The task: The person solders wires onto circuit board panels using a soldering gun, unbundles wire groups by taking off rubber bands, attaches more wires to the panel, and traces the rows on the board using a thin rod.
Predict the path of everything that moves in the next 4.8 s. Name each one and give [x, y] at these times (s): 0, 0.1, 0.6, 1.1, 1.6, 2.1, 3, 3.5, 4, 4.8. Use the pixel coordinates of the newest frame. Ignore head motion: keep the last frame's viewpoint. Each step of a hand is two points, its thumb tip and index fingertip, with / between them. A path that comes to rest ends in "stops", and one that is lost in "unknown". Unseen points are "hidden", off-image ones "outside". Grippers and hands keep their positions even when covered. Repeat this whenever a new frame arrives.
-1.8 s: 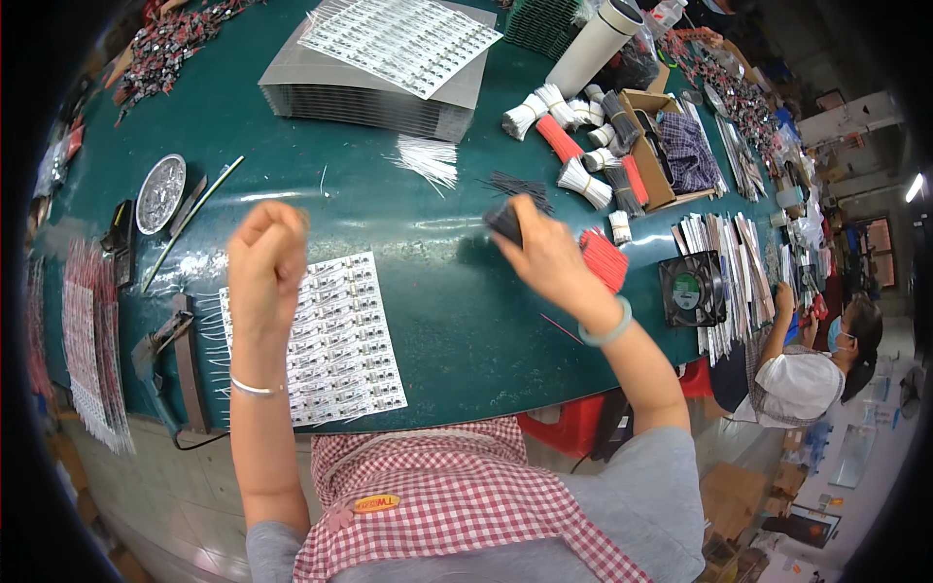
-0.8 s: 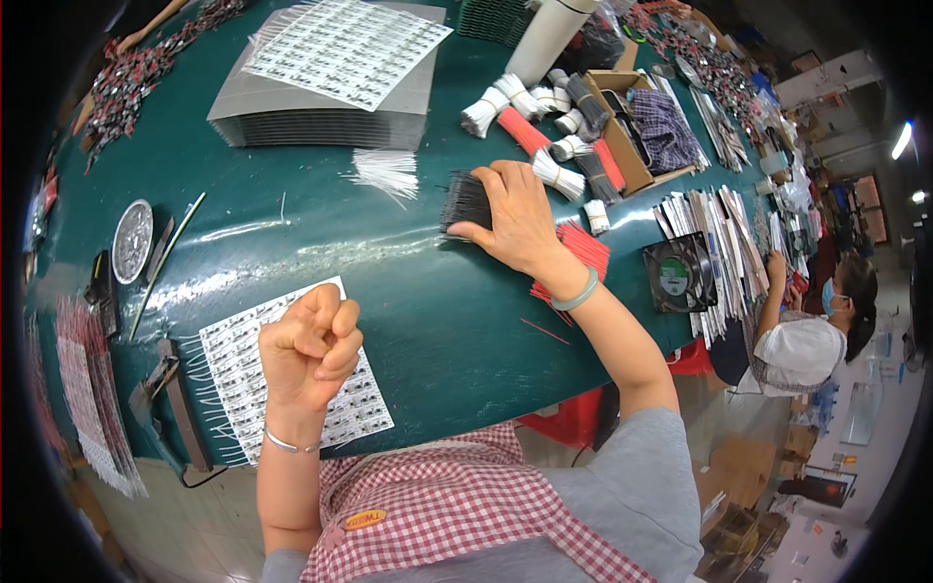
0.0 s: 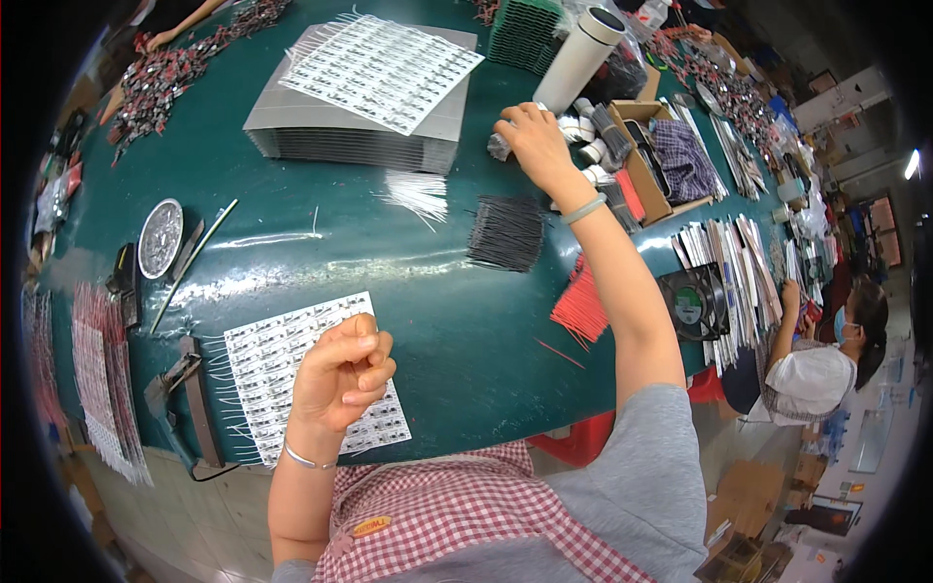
bundle of white wires: [507, 141] [507, 133] [505, 211] [471, 251] [453, 276] [405, 327] [403, 197] [405, 195] [398, 213] [398, 213]
tan rubber band: hidden hidden [503, 212] [475, 246] [459, 275] hidden hidden [235, 494] [234, 452] hidden
left hand: [362, 329]/[354, 349] [369, 337]/[351, 348] [387, 318]/[401, 316] [419, 331]/[430, 332] [420, 330]/[424, 330] [399, 340]/[396, 347] [190, 451]/[203, 460] [236, 498]/[245, 508] [238, 456]/[240, 459] [200, 430]/[200, 424]
right hand: [513, 137]/[500, 127] [513, 137]/[502, 119] [522, 188]/[491, 187] [500, 217]/[453, 217] [466, 244]/[426, 242] [376, 323]/[381, 322] [406, 214]/[411, 175] [408, 208]/[405, 160] [443, 185]/[449, 145] [377, 437]/[345, 392]

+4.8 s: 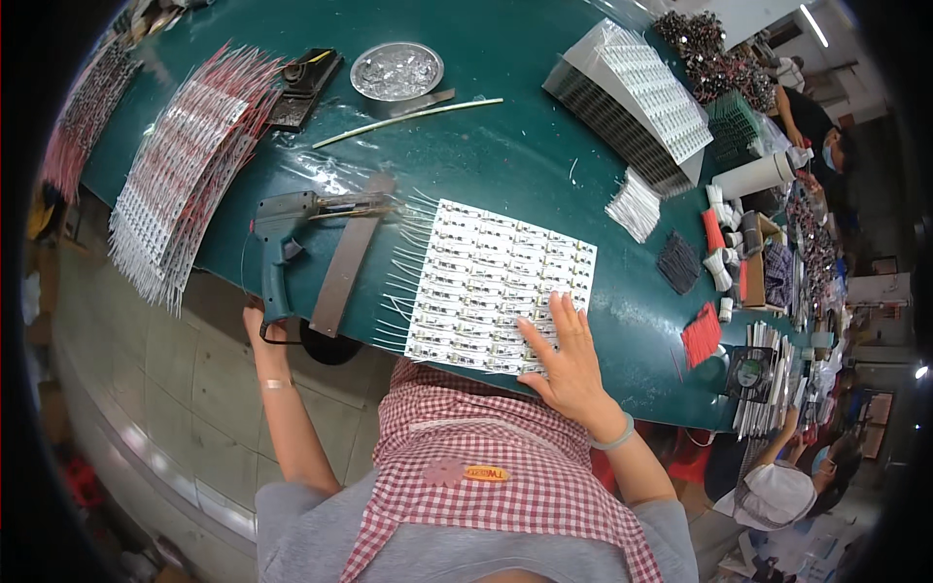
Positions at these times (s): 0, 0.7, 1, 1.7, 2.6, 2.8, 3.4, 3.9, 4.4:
teal soldering gun: [284, 219] [278, 216] [208, 297] [246, 447] [232, 377] [263, 356] [393, 303] [435, 298] [462, 288]
flat brown metal bar: [347, 259] [347, 259] [347, 259] [387, 283] [426, 216] stops
white circuit board panel: [500, 290] [490, 288] [493, 300] [493, 300] [491, 282] [470, 269] [479, 276] stops
left hand: [261, 287]/[263, 281] [294, 244]/[254, 241] [257, 303]/[247, 313] [287, 437]/[278, 440] [289, 390]/[263, 348] [339, 371]/[294, 287] [416, 348]/[372, 293] [452, 344]/[408, 287] [475, 339]/[436, 286]
right hand: [521, 374]/[528, 320] [523, 381]/[511, 324] [457, 317]/[421, 292] [413, 280]/[364, 289] [493, 362]/[442, 362] [454, 353]/[411, 340] [631, 210]/[637, 198] [634, 203]/[638, 198] [630, 238]/[627, 226]

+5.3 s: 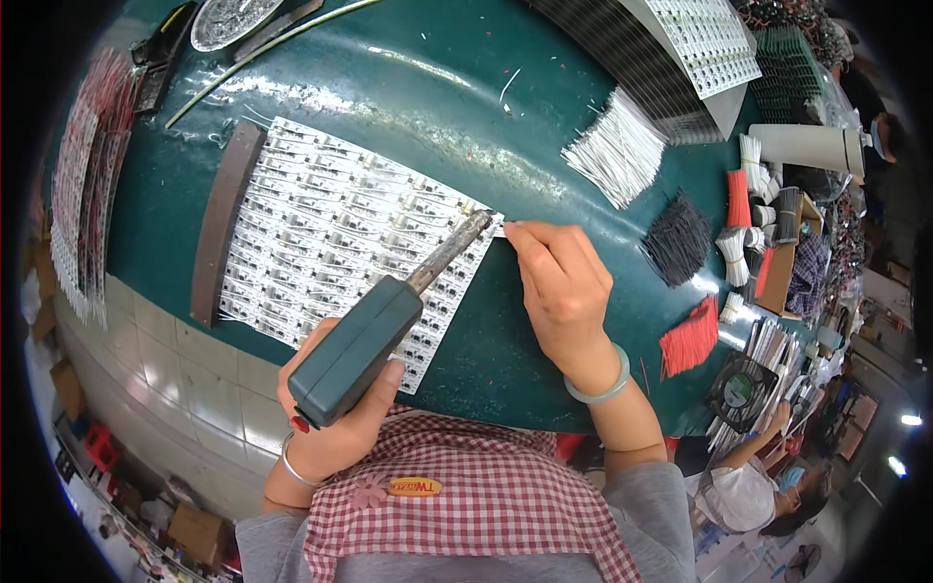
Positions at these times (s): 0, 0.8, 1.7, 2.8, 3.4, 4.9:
teal soldering gun: [364, 344] [384, 341] [366, 359] [356, 374] [363, 375] [342, 402]
small bunch of white wires: [504, 227] [504, 227] [493, 247] [488, 262] [487, 261] [480, 281]
left hand: [392, 365]/[377, 335] [401, 365]/[389, 345] [389, 379]/[376, 355] [379, 392]/[368, 368] [383, 390]/[372, 370] [368, 413]/[357, 390]
right hand: [525, 253]/[519, 228] [523, 248]/[516, 229] [515, 266]/[511, 243] [506, 287]/[501, 260] [506, 287]/[501, 257] [498, 308]/[493, 279]

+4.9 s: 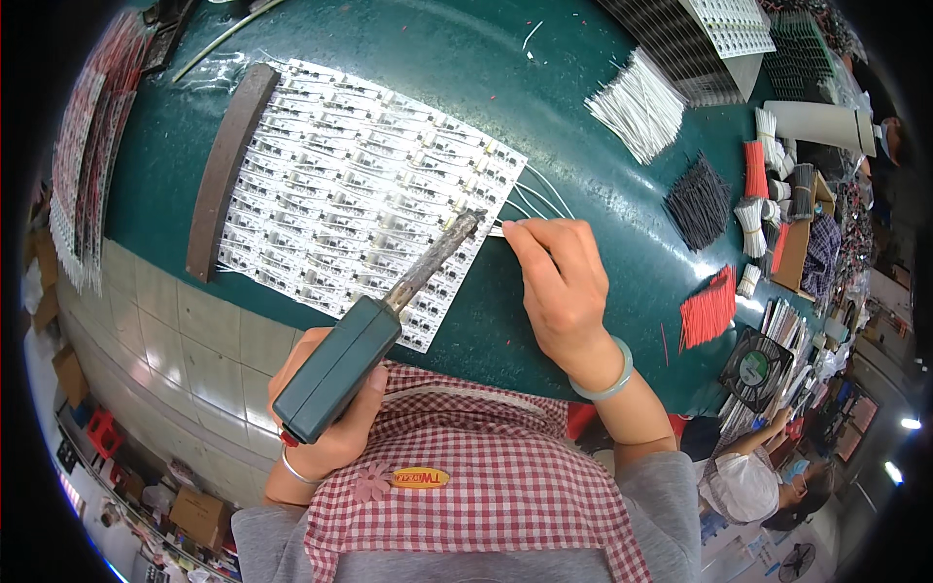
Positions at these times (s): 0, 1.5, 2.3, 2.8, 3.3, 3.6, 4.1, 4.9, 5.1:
teal soldering gun: [345, 361] [349, 375] [343, 384] [361, 375] [343, 382] [350, 387] [356, 390] [347, 403] [350, 403]
small bunch of white wires: [500, 229] [481, 260] [481, 258] [480, 260] [482, 264] [472, 277] [471, 274] [465, 292] [466, 292]
left hand: [374, 375]/[362, 348] [371, 385]/[358, 366] [370, 395]/[358, 376] [377, 384]/[367, 370] [367, 397]/[356, 374] [369, 395]/[359, 379] [371, 398]/[363, 388] [365, 409]/[357, 396] [368, 409]/[359, 398]
right hand: [519, 260]/[514, 226] [501, 289]/[494, 260] [498, 287]/[493, 260] [499, 285]/[493, 263] [499, 287]/[497, 265] [492, 298]/[485, 278] [489, 299]/[483, 276] [484, 313]/[476, 295] [486, 313]/[478, 294]

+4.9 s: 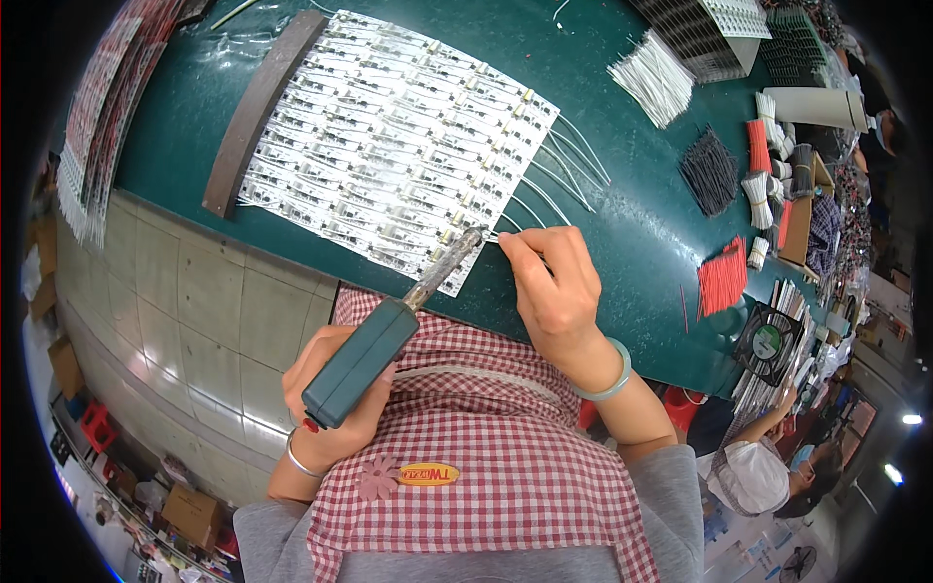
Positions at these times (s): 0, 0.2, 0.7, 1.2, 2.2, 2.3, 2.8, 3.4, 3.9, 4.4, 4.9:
teal soldering gun: [366, 356] [369, 356] [352, 364] [358, 371] [347, 379] [349, 380] [357, 379] [341, 390] [349, 392] [336, 395] [351, 389]
small bunch of white wires: [497, 238] [497, 238] [497, 239] [486, 252] [478, 270] [476, 270] [473, 266] [471, 282] stops
left hand: [385, 364]/[377, 347] [388, 364]/[380, 349] [379, 374]/[368, 354] [379, 376]/[371, 361] [372, 388]/[360, 368] [372, 388]/[362, 371] [376, 388]/[366, 375] [365, 399]/[353, 379] [366, 400]/[357, 385] [363, 406]/[352, 386] [370, 401]/[359, 383]
right hand: [514, 263]/[510, 237] [516, 262]/[512, 237] [513, 264]/[511, 238] [502, 278]/[497, 255] [498, 291]/[495, 270] [494, 294]/[491, 271] [491, 294]/[487, 268] [494, 300]/[486, 283] [490, 306]/[480, 290] stops

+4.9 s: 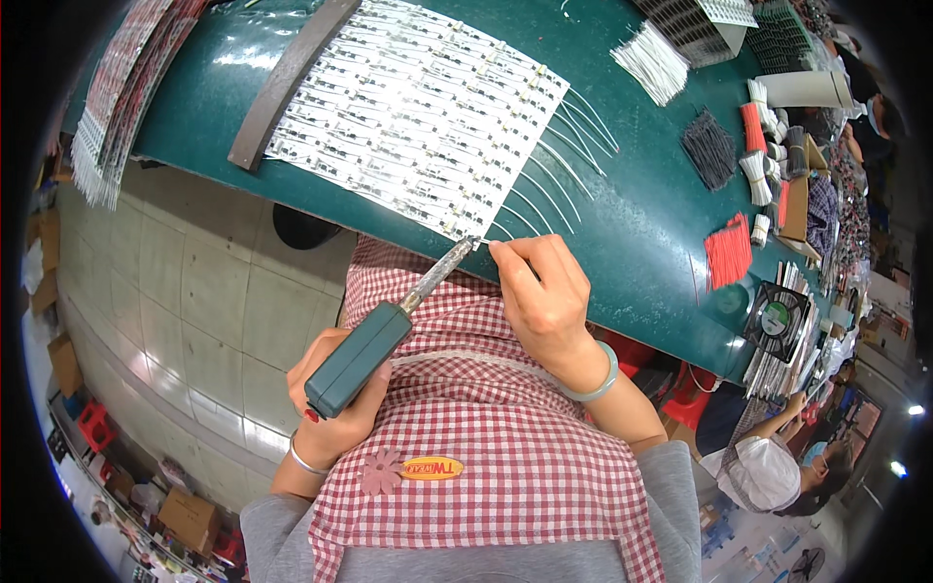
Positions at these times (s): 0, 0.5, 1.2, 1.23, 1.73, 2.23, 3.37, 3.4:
teal soldering gun: [364, 353] [337, 355] [322, 326] [320, 324] [323, 316] [312, 309] [310, 277] [312, 275]
small bunch of white wires: [488, 243] [488, 243] [565, 121] [564, 121] [549, 148] [613, 90] hidden hidden
left hand: [383, 366]/[373, 345] [370, 368]/[358, 346] [363, 335]/[349, 310] [362, 334]/[347, 309] [362, 326]/[346, 297] [351, 321]/[330, 286] [349, 293]/[326, 255] [349, 291]/[326, 253]
right hand: [505, 267]/[500, 247] [507, 262]/[500, 245] [580, 127]/[581, 119] [578, 127]/[579, 120] [560, 161]/[569, 147] [631, 114]/[633, 102] [721, 159]/[722, 146] [722, 160]/[723, 144]

